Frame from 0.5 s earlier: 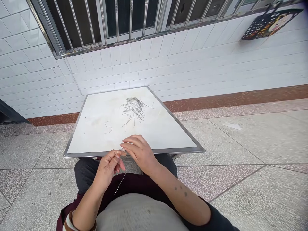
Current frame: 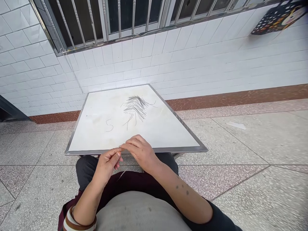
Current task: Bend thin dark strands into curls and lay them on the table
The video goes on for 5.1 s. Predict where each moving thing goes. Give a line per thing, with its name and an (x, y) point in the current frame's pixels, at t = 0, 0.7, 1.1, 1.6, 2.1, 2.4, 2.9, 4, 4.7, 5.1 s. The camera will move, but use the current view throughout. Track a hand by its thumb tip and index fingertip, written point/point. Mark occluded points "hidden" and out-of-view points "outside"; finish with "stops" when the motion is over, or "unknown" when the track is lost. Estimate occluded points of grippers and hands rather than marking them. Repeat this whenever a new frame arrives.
thin dark wire strand: (123, 162) (129, 160) (122, 155) (120, 158) (116, 156) (115, 153) (115, 155) (120, 159) (126, 161) (126, 159)
left hand: (122, 151)/(125, 151) (119, 148)/(123, 153) (113, 145)/(117, 145) (114, 146)/(116, 141) (114, 149)/(118, 138) (112, 148)/(114, 136) (113, 150)/(117, 139) (119, 159)/(119, 143) (124, 160)/(113, 142) (124, 159)/(113, 143)
right hand: (126, 147)/(120, 148) (126, 148)/(121, 148) (124, 157)/(122, 155) (119, 162)/(117, 160) (122, 160)/(116, 161) (120, 159)/(116, 156) (120, 160)/(114, 159) (124, 158)/(122, 163) (129, 157)/(127, 160) (130, 155)/(127, 155)

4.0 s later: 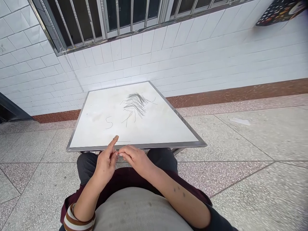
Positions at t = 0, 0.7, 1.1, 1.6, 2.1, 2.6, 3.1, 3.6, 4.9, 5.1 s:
thin dark wire strand: (118, 153) (123, 154) (124, 153) (124, 154) (123, 154) (124, 155) (122, 154) (120, 151) (108, 127) (108, 126)
left hand: (117, 153)/(117, 137) (122, 154)/(112, 137) (121, 153)/(111, 138) (118, 150)/(109, 137) (118, 151)/(109, 137) (119, 151)/(110, 137) (117, 152)/(109, 135) (115, 150)/(110, 135) (108, 146)/(106, 137) (108, 139)/(104, 132)
right hand: (122, 152)/(120, 156) (127, 152)/(125, 154) (127, 149)/(125, 150) (126, 150)/(126, 154) (128, 148)/(128, 155) (129, 149)/(130, 158) (130, 148)/(126, 154) (120, 139)/(117, 139) (103, 122)/(102, 123) (102, 119)/(103, 120)

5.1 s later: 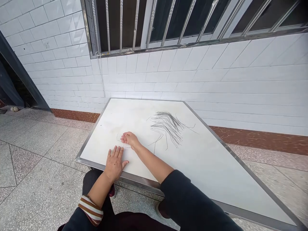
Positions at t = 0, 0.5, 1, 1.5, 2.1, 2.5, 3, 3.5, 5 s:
thin dark wire strand: (126, 141) (131, 140) (134, 138) (132, 137) (129, 137) stops
thin dark wire strand: (155, 142) (155, 142) (155, 142) (155, 142) (155, 142) (155, 142) (155, 142) (161, 139) (153, 184)
left hand: (127, 160)/(123, 149) (119, 149)/(122, 144) (129, 144)/(125, 133) (126, 138)/(123, 130) (108, 139)/(103, 132) (107, 143)/(102, 136) (108, 142)/(103, 136) (107, 142)/(103, 136) (148, 172)/(141, 157)
right hand: (123, 132)/(122, 133) (133, 130)/(130, 129) (146, 135)/(141, 134) (134, 141)/(131, 138) (143, 133)/(139, 133) (171, 135)/(167, 134) (159, 136)/(159, 135) (160, 141)/(158, 138) (148, 176)/(149, 180)

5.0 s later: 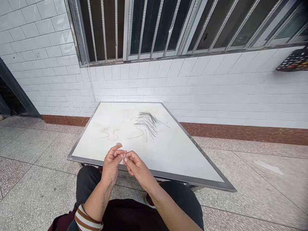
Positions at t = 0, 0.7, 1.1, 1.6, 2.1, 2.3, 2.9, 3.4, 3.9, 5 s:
thin dark wire strand: (124, 158) (112, 183) (115, 183) (122, 178) (124, 176) (125, 177) (123, 175) (122, 174) (125, 173) (133, 171)
left hand: (124, 154)/(121, 145) (119, 159)/(116, 151) (118, 158)/(115, 150) (124, 161)/(120, 151) (125, 163)/(121, 154) (124, 163)/(120, 154) (123, 161)/(119, 153) (122, 160)/(118, 152) (123, 161)/(120, 153) (126, 163)/(123, 155)
right hand: (124, 157)/(126, 161) (120, 170)/(120, 170) (121, 171)/(120, 174) (122, 170)/(123, 171) (124, 170)/(124, 172) (125, 170)/(125, 172) (123, 169)/(123, 171) (124, 170)/(123, 172) (124, 170)/(125, 172) (131, 165)/(129, 166)

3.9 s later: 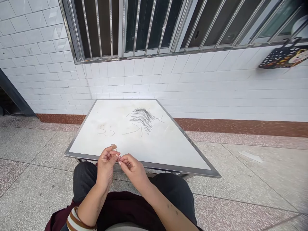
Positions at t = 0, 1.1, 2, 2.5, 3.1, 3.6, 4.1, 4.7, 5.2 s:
thin dark wire strand: (119, 160) (124, 157) (132, 171) (133, 171) (134, 172) (134, 172) (130, 171) (126, 161) (123, 160)
left hand: (119, 153)/(116, 146) (122, 154)/(119, 147) (125, 156)/(120, 146) (126, 157)/(121, 146) (126, 157)/(121, 146) (125, 159)/(124, 148) (126, 158)/(123, 147) (124, 154)/(119, 145) (122, 155)/(120, 147)
right hand: (120, 162)/(120, 163) (126, 156)/(124, 158) (131, 156)/(128, 157) (131, 157)/(128, 158) (131, 157)/(128, 159) (131, 158)/(128, 160) (130, 157)/(127, 157) (126, 158)/(125, 156) (128, 159)/(124, 161)

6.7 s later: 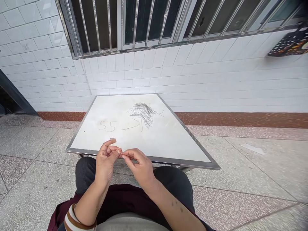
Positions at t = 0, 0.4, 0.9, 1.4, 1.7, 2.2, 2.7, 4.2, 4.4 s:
right hand: (124, 154)/(123, 156) (126, 154)/(123, 157) (128, 153)/(124, 151) (125, 151)/(124, 154) (124, 149)/(123, 152) (124, 149)/(123, 149) (124, 154)/(120, 148) (121, 153)/(122, 154) (120, 154)/(121, 154)

